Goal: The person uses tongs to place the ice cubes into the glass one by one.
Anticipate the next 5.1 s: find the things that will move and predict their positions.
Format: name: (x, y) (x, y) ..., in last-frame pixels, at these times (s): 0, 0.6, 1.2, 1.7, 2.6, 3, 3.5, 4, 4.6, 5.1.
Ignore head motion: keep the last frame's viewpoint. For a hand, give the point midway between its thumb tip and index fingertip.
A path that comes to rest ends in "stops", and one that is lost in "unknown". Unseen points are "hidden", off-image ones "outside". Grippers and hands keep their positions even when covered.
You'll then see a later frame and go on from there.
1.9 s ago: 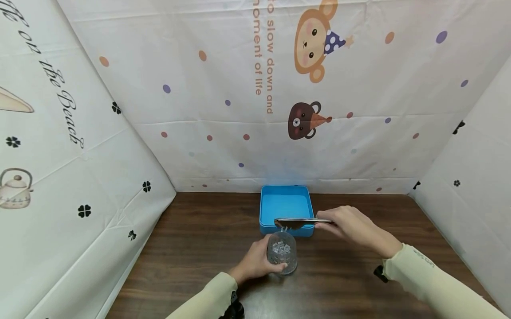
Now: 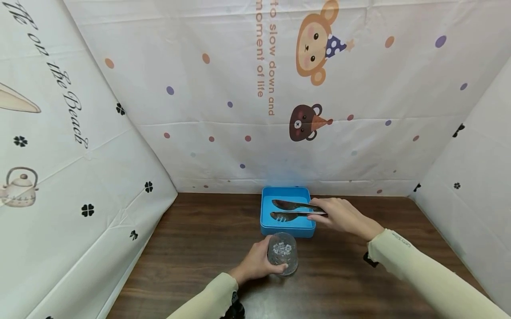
metal tongs: (299, 210) (301, 202) (301, 205) (300, 209) (301, 209) (302, 209) (303, 207) (307, 201) (312, 201) (310, 210)
clear ice cube: (287, 219) (287, 219) (287, 219) (287, 219) (289, 218) (289, 218) (291, 215) (291, 207) (295, 208) (292, 216)
right hand: (311, 213) (311, 204) (311, 206) (309, 209) (312, 213) (312, 213) (313, 211) (318, 206) (329, 210) (328, 218)

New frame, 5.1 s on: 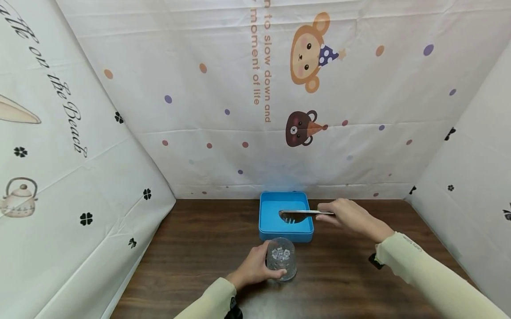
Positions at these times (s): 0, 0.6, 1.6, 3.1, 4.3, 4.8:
metal tongs: (307, 214) (304, 230) (299, 229) (326, 216) (370, 215) (373, 214)
clear ice cube: (289, 220) (285, 241) hidden hidden hidden hidden
right hand: (324, 222) (322, 241) (317, 243) (337, 227) (382, 222) (387, 224)

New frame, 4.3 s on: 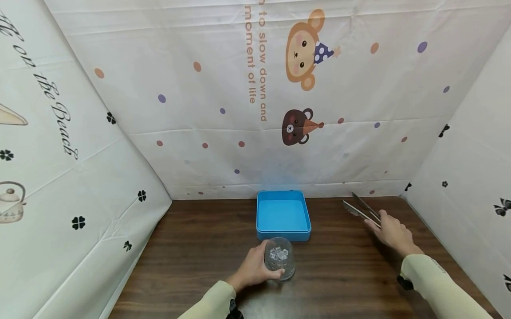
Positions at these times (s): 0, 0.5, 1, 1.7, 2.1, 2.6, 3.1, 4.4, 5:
clear drinking glass: (279, 258) (279, 258) (279, 257) (279, 257) (272, 259) (255, 255) (237, 240) (232, 219) (232, 218)
left hand: (283, 259) (283, 259) (283, 259) (283, 259) (276, 260) (257, 257) (237, 240) (230, 219) (231, 218)
right hand: (378, 220) (383, 221) (380, 224) (381, 216) (382, 207) (371, 207) (366, 212) (361, 219) (361, 219)

